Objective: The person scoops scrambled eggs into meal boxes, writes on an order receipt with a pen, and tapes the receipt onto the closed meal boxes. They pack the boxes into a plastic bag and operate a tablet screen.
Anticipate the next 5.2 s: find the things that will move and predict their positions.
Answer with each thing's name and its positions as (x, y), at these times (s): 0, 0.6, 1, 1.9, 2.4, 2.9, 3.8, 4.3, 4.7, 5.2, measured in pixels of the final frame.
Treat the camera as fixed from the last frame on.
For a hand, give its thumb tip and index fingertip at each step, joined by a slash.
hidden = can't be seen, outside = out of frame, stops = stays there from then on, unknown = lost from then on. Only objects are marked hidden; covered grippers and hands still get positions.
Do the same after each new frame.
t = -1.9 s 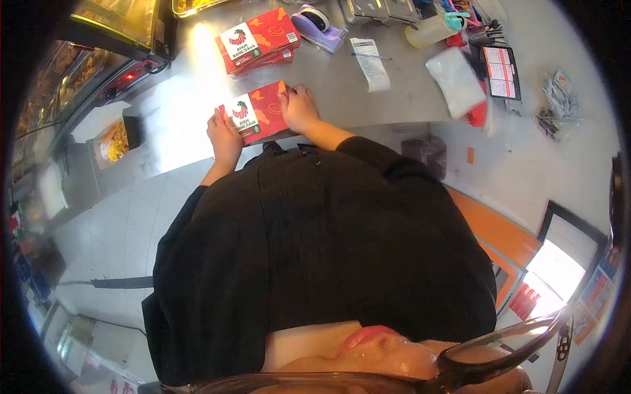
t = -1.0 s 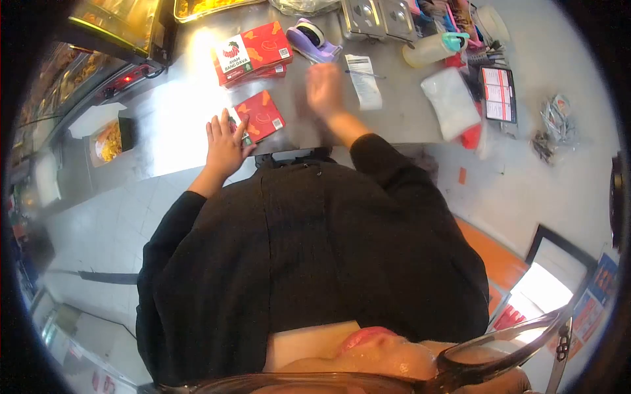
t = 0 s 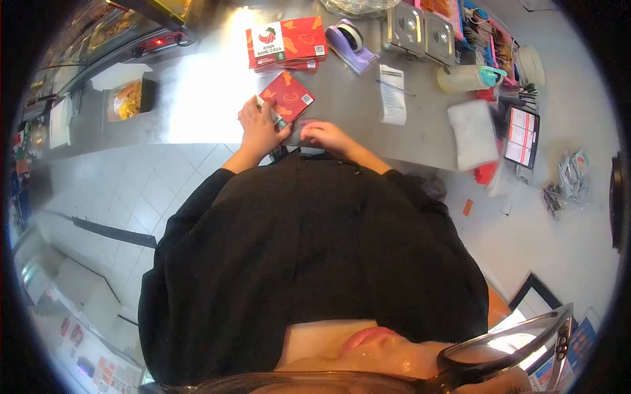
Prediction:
red meal box: (283, 99) (271, 106) (280, 109) hidden hidden hidden hidden (282, 121) stops
red meal box: (129, 98) (129, 98) (136, 98) (253, 113) (251, 117) (256, 111) (256, 111) (262, 100) stops
left hand: (288, 127)/(272, 101) (243, 118)/(243, 101) (116, 106)/(112, 111) (207, 120)/(209, 126) (198, 113)/(206, 121) (217, 121)/(214, 128) (246, 139)/(247, 107) (263, 133)/(246, 106) (265, 130)/(247, 105) (272, 130)/(248, 105)
right hand: (307, 124)/(304, 130) (319, 102)/(326, 99) (298, 103)/(308, 94) (290, 109)/(291, 106) (281, 95)/(292, 89) (278, 101)/(284, 102) (274, 131)/(252, 113) (366, 53)/(372, 51) (377, 66)/(374, 59) (279, 123)/(280, 133)

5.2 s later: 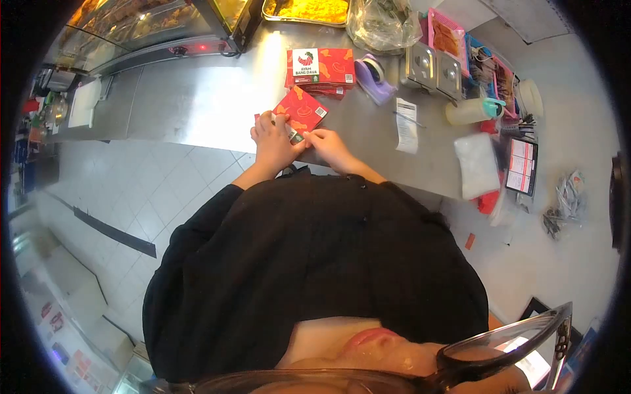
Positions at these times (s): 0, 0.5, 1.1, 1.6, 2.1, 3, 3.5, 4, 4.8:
red meal box: (310, 137) (310, 137) (310, 137) hidden hidden hidden (268, 139) (275, 139) hidden
red meal box: (297, 113) (306, 124) (305, 119) (300, 124) (301, 126) (300, 125) (292, 126) (301, 125) (280, 124)
white paper receipt: (406, 125) (406, 125) (296, 134) (288, 133) (290, 135) (287, 135) (280, 136) stops
left hand: (302, 142)/(285, 116) (297, 153)/(296, 123) (286, 139)/(284, 119) (279, 145)/(283, 130) (278, 146)/(282, 128) (281, 149)/(277, 127) (282, 153)/(244, 127) (279, 148)/(253, 124) (255, 137)/(245, 132)
right hand: (309, 137)/(309, 147) (373, 127)/(382, 121) (309, 153)/(305, 141) (384, 86)/(381, 89) (393, 85)/(394, 85) (331, 128)/(335, 125) (282, 144)/(289, 140) (317, 123)/(335, 111) (496, 216)/(492, 214)

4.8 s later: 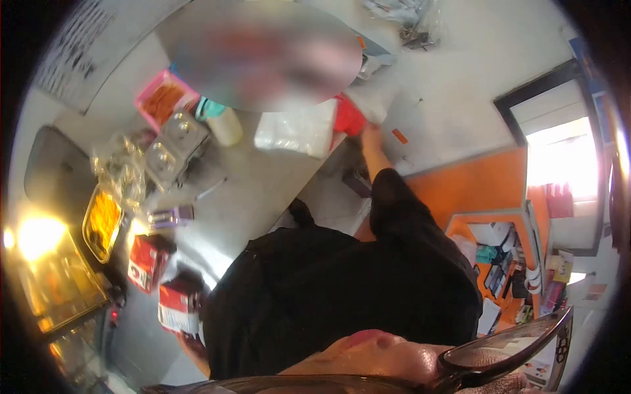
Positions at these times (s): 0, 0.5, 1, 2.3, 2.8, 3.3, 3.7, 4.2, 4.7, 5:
large clear plastic bag: (373, 106) (375, 93) (379, 90) (264, 206) (289, 279) (311, 284) (311, 287) (290, 294) (293, 298) (286, 290)
left hand: (180, 331)/(178, 329) (177, 331)/(170, 343) (181, 256)/(162, 257) (238, 198)/(247, 203) (272, 278)/(272, 271) (284, 272)/(286, 279) (290, 282)/(285, 259) (268, 281)/(268, 276) (268, 283)/(272, 280) (272, 271)/(275, 274)
right hand: (364, 121)/(361, 123) (378, 97)/(379, 99) (404, 77)/(400, 75) (281, 198)/(280, 194) (299, 265)/(297, 260) (321, 278)/(321, 272) (329, 281)/(329, 278) (318, 282)/(317, 278) (306, 282)/(307, 276) (300, 272)/(303, 265)

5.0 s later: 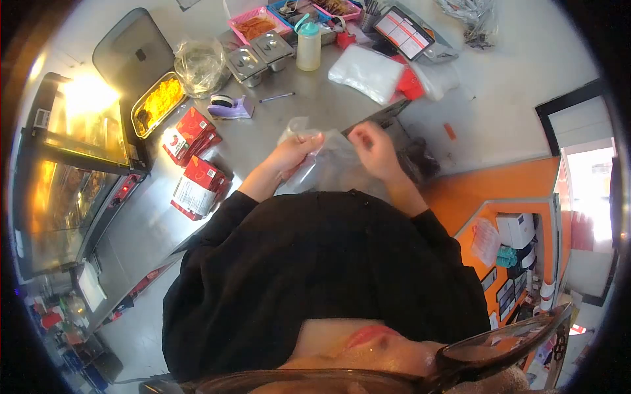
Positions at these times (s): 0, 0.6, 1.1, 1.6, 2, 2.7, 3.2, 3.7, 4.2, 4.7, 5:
large clear plastic bag: (326, 163) (340, 140) (353, 137) (351, 155) (345, 156) (355, 133) (367, 142) (367, 144) (392, 111) (388, 181) (417, 171)
left hand: (320, 141)/(320, 150) (296, 130)/(294, 131) (301, 109)/(305, 115) (311, 128)/(318, 134) (322, 161)/(328, 143) (301, 118)/(300, 115) (317, 122)/(320, 139) (331, 110)/(329, 108) (334, 38)/(336, 29) (330, 179)/(325, 175) (354, 193)/(353, 190)
right hand: (350, 138)/(353, 135) (382, 141)/(382, 145) (405, 124)/(404, 125) (403, 140)/(402, 140) (380, 147)/(373, 137) (415, 138)/(411, 144) (429, 145)/(426, 154) (405, 158)/(421, 148) (484, 137)/(485, 136) (430, 183)/(429, 187) (471, 163)/(468, 161)

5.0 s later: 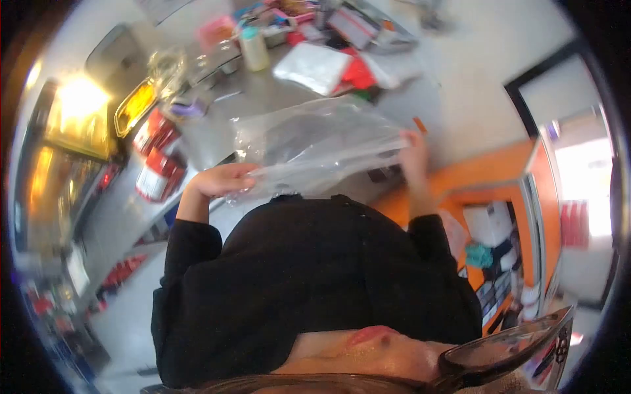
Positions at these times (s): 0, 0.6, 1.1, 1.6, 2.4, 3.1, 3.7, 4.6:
red meal box: (151, 132) (151, 132) (151, 132) (148, 137) (202, 121) (208, 115) (170, 128) (170, 128)
red meal box: (166, 140) (166, 140) (166, 140) (166, 140) (166, 140) (166, 140) (151, 132) (176, 142)
large clear plastic bag: (320, 146) (205, 137) (225, 120) (202, 145) (207, 131) (206, 132) (199, 144) (188, 132)
left hand: (247, 167)/(253, 167) (152, 153)/(162, 151) (203, 147)/(208, 156) (198, 158)/(194, 151) (197, 156)/(187, 145) (201, 161)/(189, 150) (197, 167)/(189, 153) (184, 159)/(174, 142)
right hand: (398, 137)/(396, 136) (263, 99)/(263, 106) (234, 57)/(236, 47) (155, 137)/(135, 137) (220, 136)/(200, 122) (213, 120)/(213, 101) (155, 135)/(137, 128) (168, 152)/(162, 132)

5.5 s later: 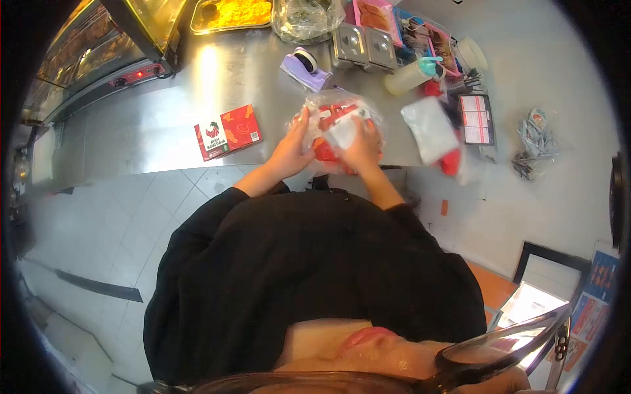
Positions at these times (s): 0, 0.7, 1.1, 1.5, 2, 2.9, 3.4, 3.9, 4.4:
red meal box: (228, 133) (228, 131) (327, 117) (339, 137) (362, 123) stops
red meal box: (345, 129) (362, 119) (362, 119) (362, 119) (384, 116) stops
white paper receipt: (345, 129) (359, 112) (359, 112) (359, 112) (379, 109) stops
large clear plastic bag: (335, 133) (340, 121) (332, 130) (345, 132) (372, 113) (380, 119) (382, 123) (396, 121) (395, 125)
small clear plastic bag: hidden hidden hidden hidden hidden (426, 63) (444, 55) (429, 61) (472, 51)
left hand: (312, 150)/(303, 108) (291, 165)/(291, 144) (298, 152)/(283, 120) (311, 152)/(298, 113) (310, 116)/(311, 83) (354, 161)/(329, 130) (360, 160)/(332, 135) (385, 150)/(351, 130) (382, 154)/(353, 133)
right hand: (338, 146)/(356, 115) (244, 145)/(215, 116) (311, 146)/(333, 113) (382, 119)/(393, 112) (407, 99)/(402, 100) (431, 67)/(430, 67) (460, 57)/(458, 57) (435, 70)/(433, 66) (467, 60)/(468, 57)

